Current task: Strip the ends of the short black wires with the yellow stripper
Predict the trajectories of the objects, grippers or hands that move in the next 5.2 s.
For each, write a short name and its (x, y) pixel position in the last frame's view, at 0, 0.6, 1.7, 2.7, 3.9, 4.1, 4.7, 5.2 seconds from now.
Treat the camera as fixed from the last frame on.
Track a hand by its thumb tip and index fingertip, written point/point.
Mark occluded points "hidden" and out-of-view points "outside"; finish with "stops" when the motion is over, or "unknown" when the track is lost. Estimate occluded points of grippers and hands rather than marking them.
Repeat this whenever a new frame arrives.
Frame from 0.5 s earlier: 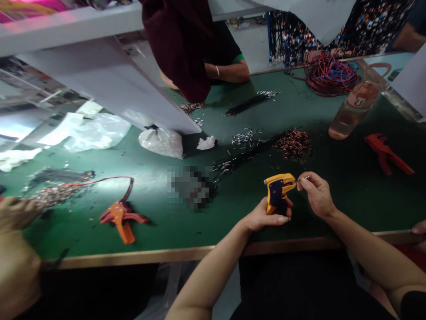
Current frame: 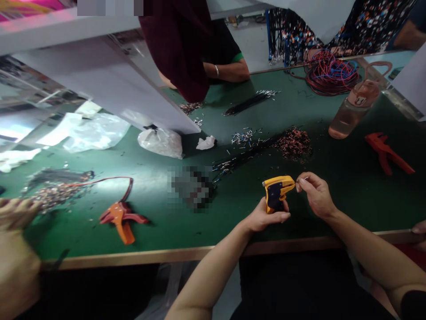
yellow and navy wire stripper: (276, 193) (264, 184) (272, 187) (265, 186) (279, 195) (279, 195) (278, 196) (260, 184)
short black wire: (300, 180) (302, 179) (293, 196) (294, 195) (299, 181) (299, 182) (298, 183) (295, 185)
left hand: (291, 217)/(286, 214) (280, 209)/(283, 196) (289, 212)/(290, 197) (285, 204)/(277, 206) (288, 227)/(292, 211) (288, 227)/(291, 212) (295, 214)/(283, 220) (277, 210)/(281, 192)
right hand: (298, 180)/(298, 186) (297, 180)/(298, 185) (287, 193)/(285, 199) (289, 194)/(288, 198) (299, 176)/(299, 191) (299, 178)/(298, 193) (297, 180)/(298, 195) (294, 183)/(292, 194)

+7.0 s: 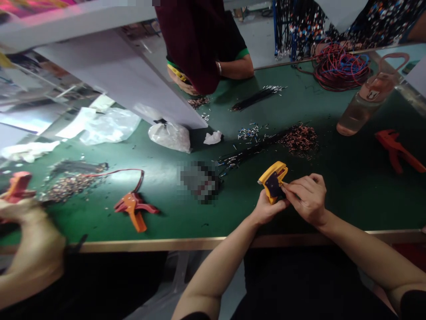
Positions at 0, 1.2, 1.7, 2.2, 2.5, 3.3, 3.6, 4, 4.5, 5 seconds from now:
yellow and navy wire stripper: (272, 181) (241, 168) (225, 170) (205, 176) (203, 179) (209, 175) (215, 174) (215, 171) (227, 171) (244, 173)
short black wire: (285, 186) (289, 177) (289, 155) (261, 147) hidden hidden hidden hidden hidden hidden
short black wire: hidden hidden hidden hidden hidden hidden hidden hidden (301, 170) (323, 178)
left hand: (290, 202)/(288, 191) (260, 177)/(260, 171) (246, 174)/(244, 168) (224, 175)/(223, 170) (220, 176)/(219, 174) (232, 175)/(227, 171) (236, 176)/(231, 171) (236, 176)/(235, 167) (245, 184)/(245, 162) (264, 191)/(270, 175)
right hand: (285, 185)/(283, 190) (290, 176)/(287, 180) (285, 158)/(285, 160) (261, 154)/(256, 149) (267, 185)/(256, 177) (263, 133)/(263, 134) (261, 131)/(261, 134) (263, 129)/(262, 131) (299, 172)/(299, 172) (326, 181)/(319, 180)

